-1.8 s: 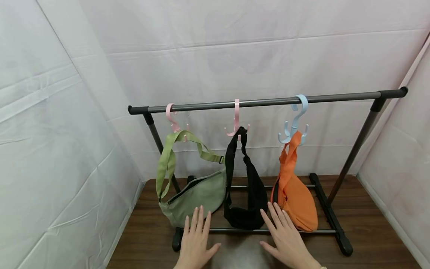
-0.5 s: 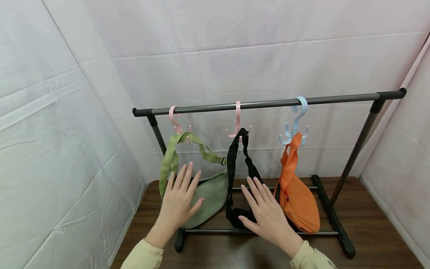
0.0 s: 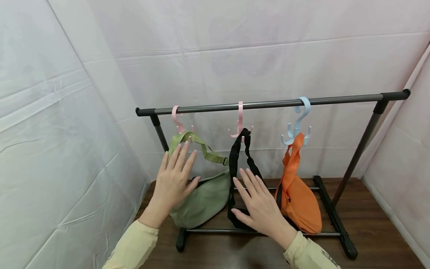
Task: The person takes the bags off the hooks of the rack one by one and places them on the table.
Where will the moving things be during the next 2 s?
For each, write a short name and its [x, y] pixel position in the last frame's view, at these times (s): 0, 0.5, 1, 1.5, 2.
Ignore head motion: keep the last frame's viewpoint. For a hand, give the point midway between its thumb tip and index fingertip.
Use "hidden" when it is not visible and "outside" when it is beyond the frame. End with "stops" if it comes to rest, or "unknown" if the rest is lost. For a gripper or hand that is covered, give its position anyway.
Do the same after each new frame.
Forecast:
left hand: [194, 163] [190, 145] [182, 123] [178, 115] [179, 114]
right hand: [228, 190] [218, 183] [209, 181] [205, 176] [200, 159]

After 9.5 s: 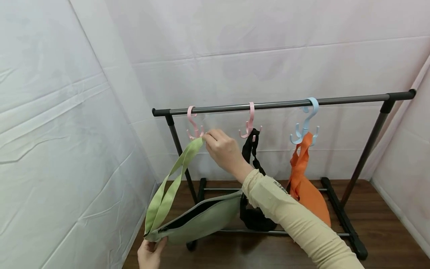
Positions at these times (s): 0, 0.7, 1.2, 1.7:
green shoulder bag: [200, 220] [197, 228] [192, 234] [180, 232]
left hand: [162, 228] [160, 233] [156, 238] [140, 237]
right hand: [202, 138] [200, 151] [204, 158] [213, 168]

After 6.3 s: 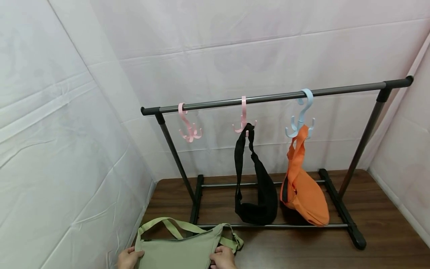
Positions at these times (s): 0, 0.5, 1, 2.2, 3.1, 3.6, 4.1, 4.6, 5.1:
green shoulder bag: [178, 253] [179, 252] [180, 252] [192, 250] stops
right hand: [208, 249] [209, 249] [211, 243] [231, 203] [238, 192] [239, 192] [242, 176] [251, 138] [249, 127]

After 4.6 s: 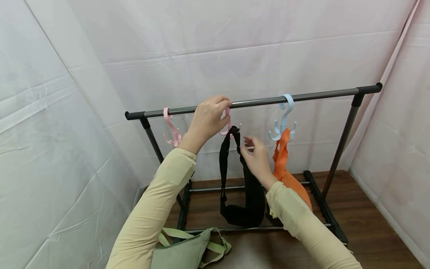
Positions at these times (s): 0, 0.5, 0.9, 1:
right hand: [237, 141] [235, 131] stops

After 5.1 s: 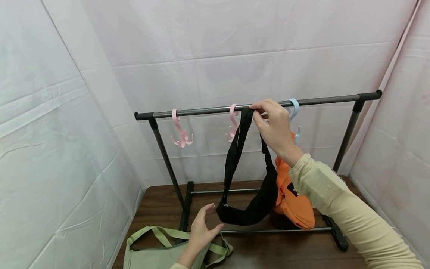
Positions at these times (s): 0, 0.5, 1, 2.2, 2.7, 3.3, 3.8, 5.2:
black shoulder bag: [256, 209] [255, 212] [256, 212] [252, 209] [250, 212] [246, 214] [245, 216] [223, 211]
left hand: [215, 210] [221, 213] [221, 214] [212, 215] [209, 219] [204, 224] [205, 224] [181, 217]
right hand: [247, 109] [246, 111] [252, 111] [253, 114] [253, 117] [246, 134] [245, 145] [259, 158]

